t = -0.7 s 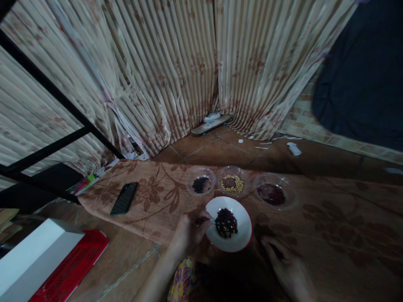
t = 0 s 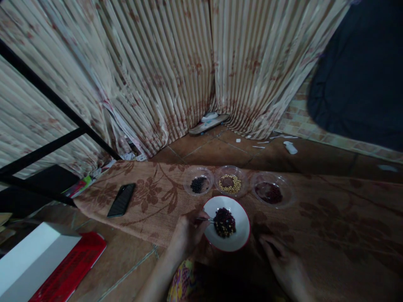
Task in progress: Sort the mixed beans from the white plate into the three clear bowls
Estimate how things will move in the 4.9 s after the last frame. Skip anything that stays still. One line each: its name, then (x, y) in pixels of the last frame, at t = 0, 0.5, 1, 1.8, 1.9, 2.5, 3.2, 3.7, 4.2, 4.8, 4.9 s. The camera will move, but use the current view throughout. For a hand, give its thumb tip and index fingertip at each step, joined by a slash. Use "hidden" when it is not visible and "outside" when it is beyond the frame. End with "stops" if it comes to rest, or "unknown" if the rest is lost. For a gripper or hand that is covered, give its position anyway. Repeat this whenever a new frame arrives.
metal tweezers: (203, 219) (203, 219) (201, 215) (204, 218) (204, 218) (202, 212) (204, 191) (211, 219) stops
left hand: (208, 222)/(212, 222) (209, 222)/(212, 222) (206, 217)/(207, 216) (209, 223)/(212, 223) (209, 224)/(212, 223) (207, 216)/(210, 215) (216, 198)/(214, 195) (220, 222)/(222, 220) stops

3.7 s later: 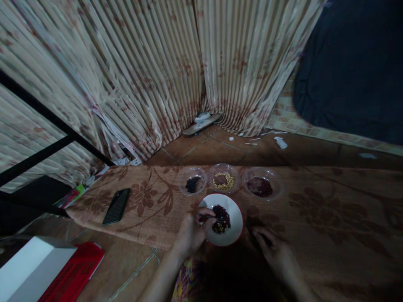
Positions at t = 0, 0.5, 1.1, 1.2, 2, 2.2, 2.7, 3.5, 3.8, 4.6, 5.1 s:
metal tweezers: (206, 217) (207, 217) (207, 217) (207, 217) (207, 217) (206, 217) (206, 217) (206, 217) (203, 215) (195, 204) (197, 224)
left hand: (214, 220)/(217, 217) (215, 219)/(218, 217) (215, 219)/(218, 216) (215, 219)/(218, 216) (215, 218)/(218, 216) (215, 218)/(218, 216) (215, 218)/(218, 216) (214, 219)/(217, 217) (211, 217)/(212, 217) (205, 208)/(204, 206) (205, 227)/(208, 227)

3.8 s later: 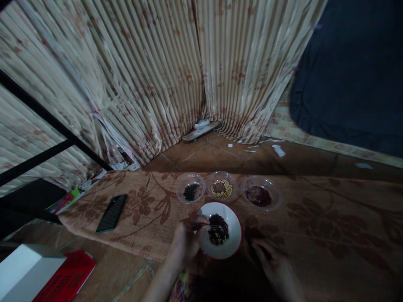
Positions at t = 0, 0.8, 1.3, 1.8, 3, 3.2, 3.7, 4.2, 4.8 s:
metal tweezers: (201, 225) (193, 213) (195, 234) (196, 234) (202, 183) (193, 196) (196, 232) stops
left hand: (209, 227)/(211, 227) (203, 217)/(202, 215) (203, 238)/(206, 238) (204, 238)/(206, 239) (211, 186)/(210, 187) (205, 201)/(204, 199) (203, 236)/(205, 236) stops

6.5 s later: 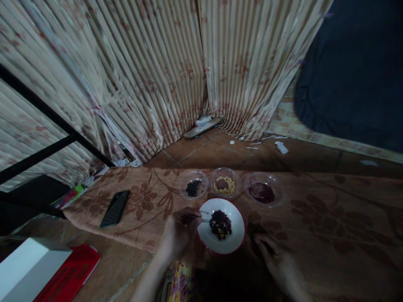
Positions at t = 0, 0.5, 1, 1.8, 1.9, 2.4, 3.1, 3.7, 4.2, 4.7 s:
metal tweezers: (194, 216) (203, 188) (199, 224) (199, 223) (199, 223) (198, 219) (199, 221) stops
left hand: (202, 220)/(202, 219) (213, 189)/(214, 188) (204, 226)/(207, 227) (204, 225)/(207, 225) (204, 226)/(207, 226) (204, 223)/(207, 222) stops

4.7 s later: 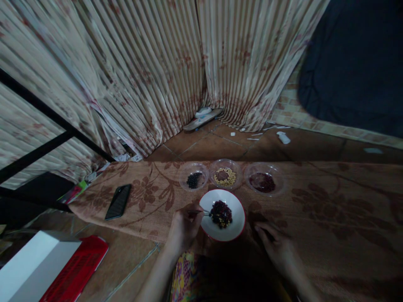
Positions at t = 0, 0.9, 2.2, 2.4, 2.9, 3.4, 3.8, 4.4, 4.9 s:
metal tweezers: (198, 212) hidden (254, 226) (253, 228) (248, 229) (249, 229) (253, 208) (255, 192) (249, 225)
right hand: (257, 228)/(253, 227) (257, 228)/(252, 226) (245, 223)/(245, 218) (244, 228)/(245, 223) (241, 230)/(242, 227) (243, 229)/(244, 227) (244, 205)/(247, 205) (245, 194)/(250, 190) (241, 228)/(243, 225)

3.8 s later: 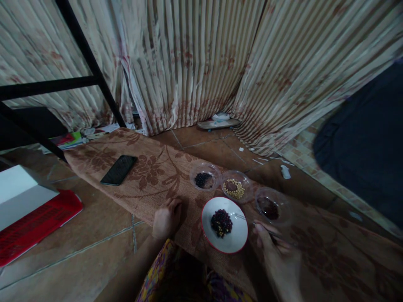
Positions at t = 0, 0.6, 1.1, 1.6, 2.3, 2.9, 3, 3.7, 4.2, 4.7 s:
metal tweezers: (263, 230) (268, 215) (253, 244) (253, 246) (253, 245) (256, 232) (267, 222) (259, 243) (254, 242) (254, 242)
right hand: (257, 224)/(255, 224) (259, 213)/(260, 211) (247, 244)/(245, 241) (247, 245)/(248, 243) (244, 243)/(245, 243) (253, 231)/(254, 231) (257, 216)/(258, 216) (256, 243)/(255, 240) (249, 243)/(248, 239) (251, 243)/(249, 238)

